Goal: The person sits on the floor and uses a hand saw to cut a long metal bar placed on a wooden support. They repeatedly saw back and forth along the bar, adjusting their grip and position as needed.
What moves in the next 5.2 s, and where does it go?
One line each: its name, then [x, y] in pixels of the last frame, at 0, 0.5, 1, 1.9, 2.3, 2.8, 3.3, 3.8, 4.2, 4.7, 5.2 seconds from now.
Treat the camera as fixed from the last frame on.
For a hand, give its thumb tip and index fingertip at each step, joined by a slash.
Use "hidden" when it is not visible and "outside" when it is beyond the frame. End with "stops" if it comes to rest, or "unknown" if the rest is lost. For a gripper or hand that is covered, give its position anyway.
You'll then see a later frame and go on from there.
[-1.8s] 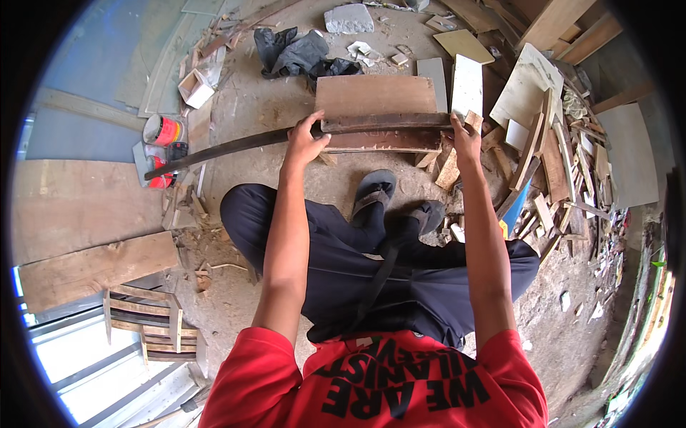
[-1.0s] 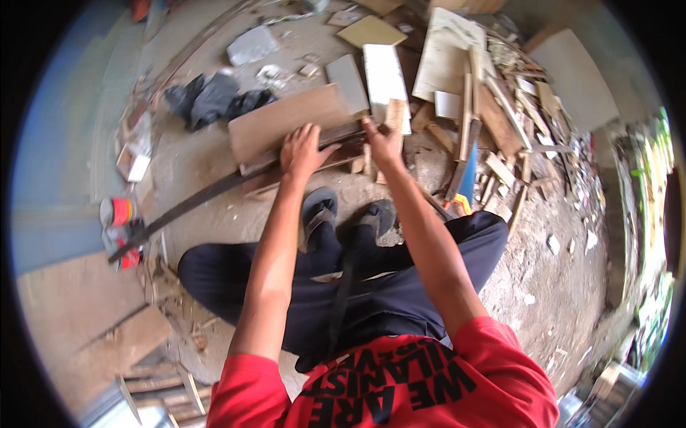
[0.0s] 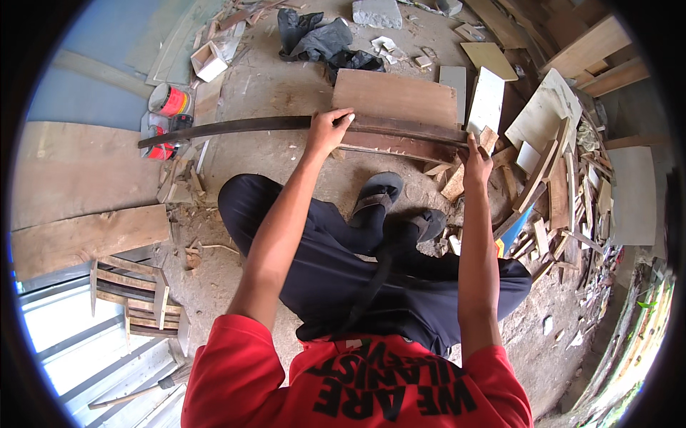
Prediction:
long dark wooden strip: [287, 123] [284, 122] [291, 122] [305, 120] stops
small metal nail: hidden hidden hidden hidden hidden [455, 200] [440, 205] hidden hidden hidden hidden
left hand: [355, 117]/[351, 112] [346, 117]/[337, 118] [341, 114]/[332, 113] [374, 147]/[377, 137] [387, 151]/[392, 140] [439, 201]/[441, 193] [438, 202]/[436, 200] [447, 193]/[443, 198] [447, 199]/[446, 204] [468, 189]/[464, 183] [477, 180]/[477, 179]
right hand: [471, 135]/[471, 138] [470, 133]/[469, 136] [476, 128]/[475, 131] [443, 209]/[444, 212] [444, 210]/[448, 213] [466, 198]/[466, 189] [443, 208]/[439, 209] [487, 197]/[495, 189] [486, 195]/[488, 192] [487, 197]/[490, 198] [461, 211]/[469, 206]

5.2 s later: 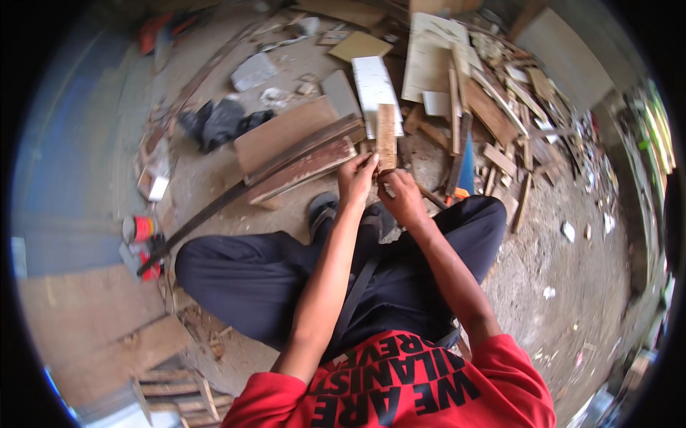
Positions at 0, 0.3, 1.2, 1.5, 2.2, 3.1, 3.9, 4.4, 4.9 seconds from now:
long dark wooden strip: [230, 194] [230, 194] [220, 204] [219, 205] [217, 205] [216, 206] [218, 206] [218, 207] [213, 209]
short brown wooden batten: [303, 146] [303, 146] [306, 147] [306, 147] [307, 150] [303, 153] [303, 152] [296, 160] [296, 157]
left hand: [376, 155]/[379, 155] [263, 180]/[271, 175] [262, 181]/[252, 167] [260, 183]/[251, 170] [260, 185]/[251, 172] [260, 186]/[251, 173] [259, 186]/[250, 174] [260, 188]/[251, 177] [245, 185]/[247, 182]
right hand: [381, 189]/[382, 181] [316, 164]/[312, 149] [369, 128]/[359, 109] [368, 126]/[358, 110] [368, 132]/[361, 116] [354, 121]/[361, 120] [287, 164]/[294, 142] [289, 176]/[291, 150] [293, 173]/[295, 147]

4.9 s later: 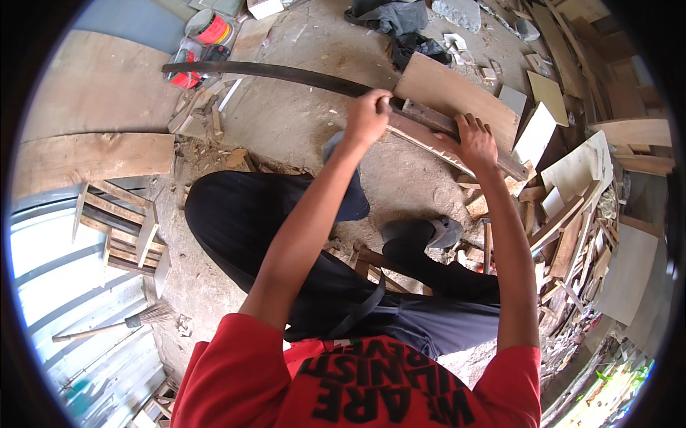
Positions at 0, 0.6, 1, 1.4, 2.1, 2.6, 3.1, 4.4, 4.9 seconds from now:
long dark wooden strip: [327, 82] [334, 84] [336, 85] [332, 84] [331, 83] [333, 84] [336, 85] [330, 84] [341, 86]
small metal nail: hidden [404, 105] [397, 115] [400, 113] [403, 111] [404, 111] hidden [378, 94] hidden
left hand: [386, 98]/[389, 96] [397, 106]/[400, 97] [402, 121]/[400, 106] [401, 120]/[401, 106] [404, 119]/[404, 104] [400, 117]/[403, 103] [390, 136]/[394, 120] [381, 97]/[375, 98] [411, 116]/[408, 94]

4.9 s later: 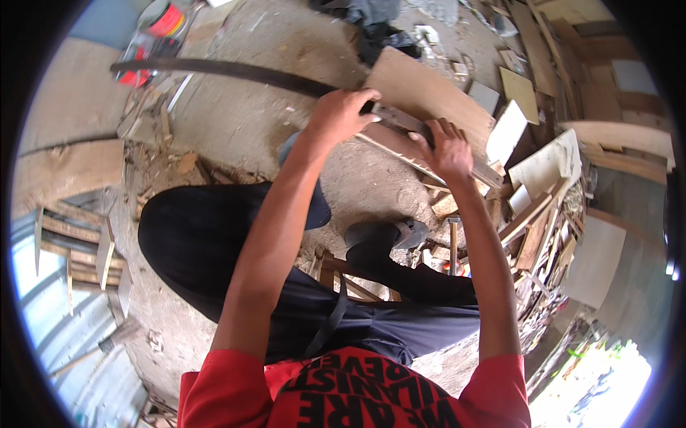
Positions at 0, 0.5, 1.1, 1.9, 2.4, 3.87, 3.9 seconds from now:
left hand: [378, 118]/[376, 93] [366, 115]/[364, 91] [361, 112]/[359, 89] [365, 113]/[366, 90] [368, 115]/[368, 95] [364, 116]/[365, 105] [363, 116]/[365, 105]
right hand: [413, 138]/[430, 122] [418, 149]/[434, 126] [439, 155]/[457, 141] [424, 153]/[448, 123] [404, 140]/[419, 107] [411, 146]/[425, 116] [411, 146]/[426, 115]

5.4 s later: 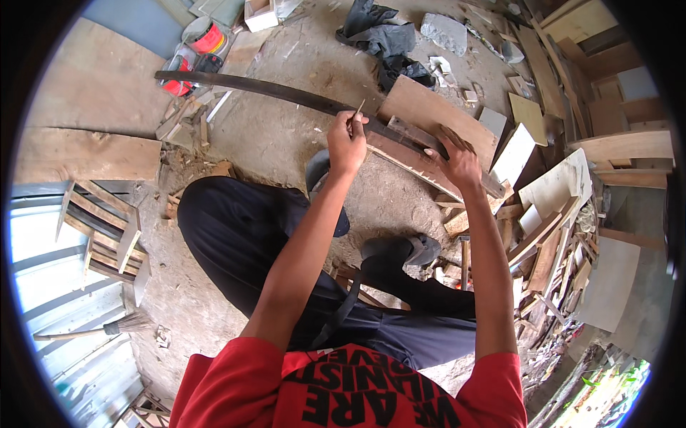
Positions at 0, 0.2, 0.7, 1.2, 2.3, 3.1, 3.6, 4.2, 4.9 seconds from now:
long dark wooden strip: [319, 104] [320, 103] [323, 106] [351, 114] [380, 123] [394, 127] [388, 122] [355, 115] [351, 114]
short brown wooden batten: [436, 144] [436, 143] [437, 147] [479, 177] [446, 154] [446, 154] [446, 154] [446, 154] [482, 180]
small metal nail: [360, 107] [354, 116] [374, 116] hidden hidden hidden hidden hidden hidden
left hand: [357, 116]/[358, 116] [355, 122]/[352, 120] [376, 137]/[370, 117] [432, 106]/[426, 102] [409, 103]/[395, 104] [402, 100]/[387, 106] [408, 107]/[393, 110] [418, 111]/[407, 110] [429, 113]/[418, 113]
right hand: [428, 153]/[440, 132] [430, 152]/[441, 131] [427, 155]/[440, 136] [418, 156]/[432, 136] [482, 182]/[488, 184] [485, 184]/[485, 189] [486, 185]/[495, 185] [489, 161]/[484, 176] [427, 160]/[443, 144]

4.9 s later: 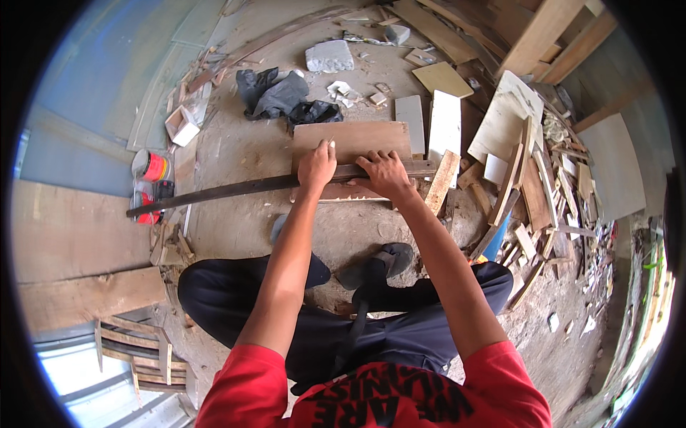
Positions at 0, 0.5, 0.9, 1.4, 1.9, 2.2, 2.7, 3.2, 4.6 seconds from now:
long dark wooden strip: [273, 183] [243, 188] [250, 186] [250, 185] [254, 185] stops
short brown wooden batten: [413, 168] [355, 166] stops
left hand: [333, 143]/[327, 148] [269, 175]/[270, 171] [307, 186]/[300, 171] [299, 178]/[298, 174] [302, 180]/[298, 174] [302, 185]/[300, 176] [297, 180]/[299, 171] [298, 219]/[296, 209] [303, 219]/[294, 207]

